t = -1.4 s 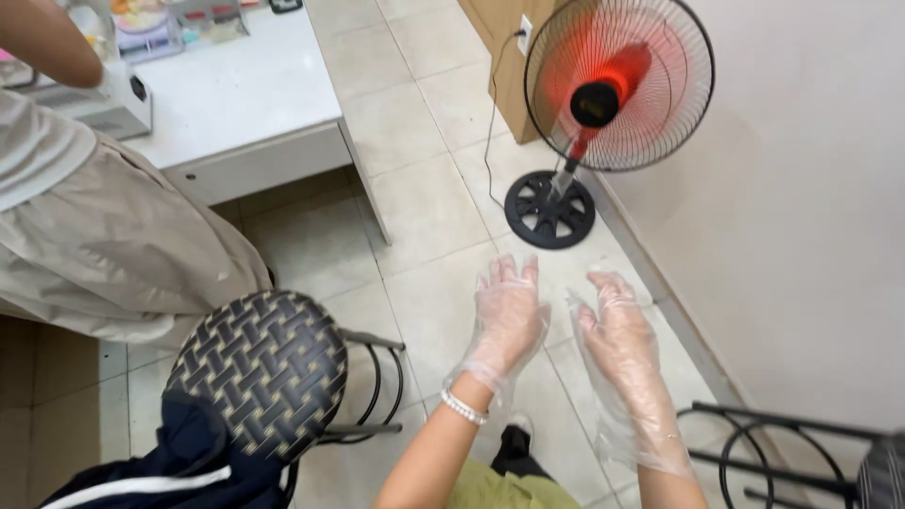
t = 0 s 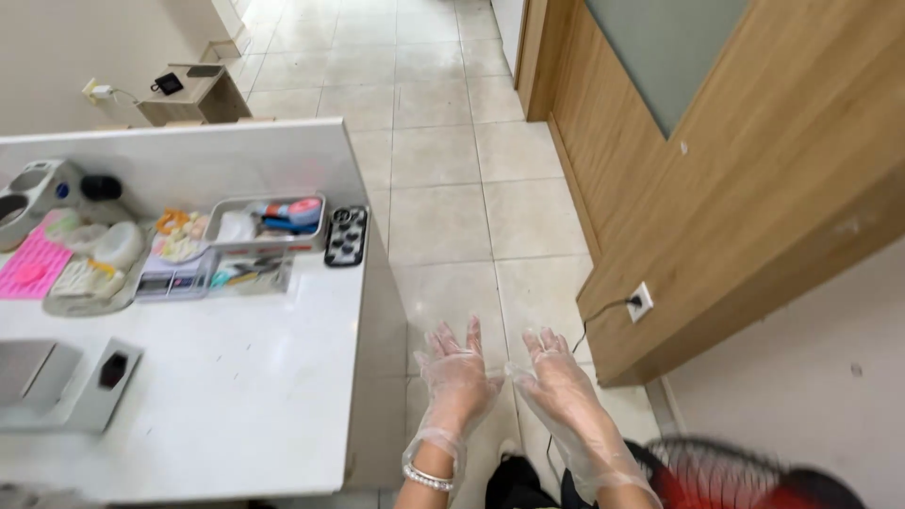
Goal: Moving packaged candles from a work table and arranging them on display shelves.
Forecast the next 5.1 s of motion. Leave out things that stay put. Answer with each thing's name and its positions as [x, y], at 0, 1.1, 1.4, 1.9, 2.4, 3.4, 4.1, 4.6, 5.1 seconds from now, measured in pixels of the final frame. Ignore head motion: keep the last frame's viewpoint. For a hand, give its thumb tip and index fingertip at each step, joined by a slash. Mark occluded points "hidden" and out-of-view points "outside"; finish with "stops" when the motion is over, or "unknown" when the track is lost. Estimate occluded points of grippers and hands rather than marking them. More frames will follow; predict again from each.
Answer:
left hand: [503, 382]/[470, 317] [474, 86]/[464, 82] [468, 48]/[458, 47] [451, 3]/outside outside outside outside outside outside
right hand: [521, 379]/[532, 332] [491, 86]/[497, 72] [494, 32]/[500, 25] outside outside outside outside outside outside

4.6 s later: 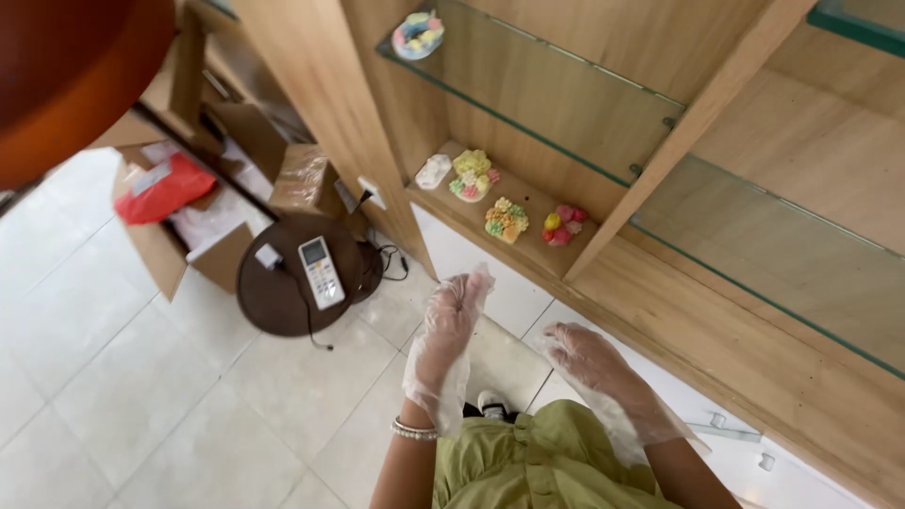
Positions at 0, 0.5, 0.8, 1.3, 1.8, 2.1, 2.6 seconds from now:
pink and red flower candle: [563, 225] [563, 225] [570, 227] [571, 230] [556, 244] [553, 270] [550, 273]
left hand: [481, 281]/[486, 291] [560, 202]/[553, 211] [580, 205]/[581, 211] [568, 234]/[581, 224] [553, 248]/[569, 241] [552, 263]/[562, 256] [550, 275]/[553, 271]
right hand: [552, 357]/[548, 339] [533, 319]/[542, 307] [534, 287]/[534, 289] [555, 289]/[543, 292] [559, 294]/[544, 280] [563, 284]/[554, 271] [563, 284]/[554, 266]

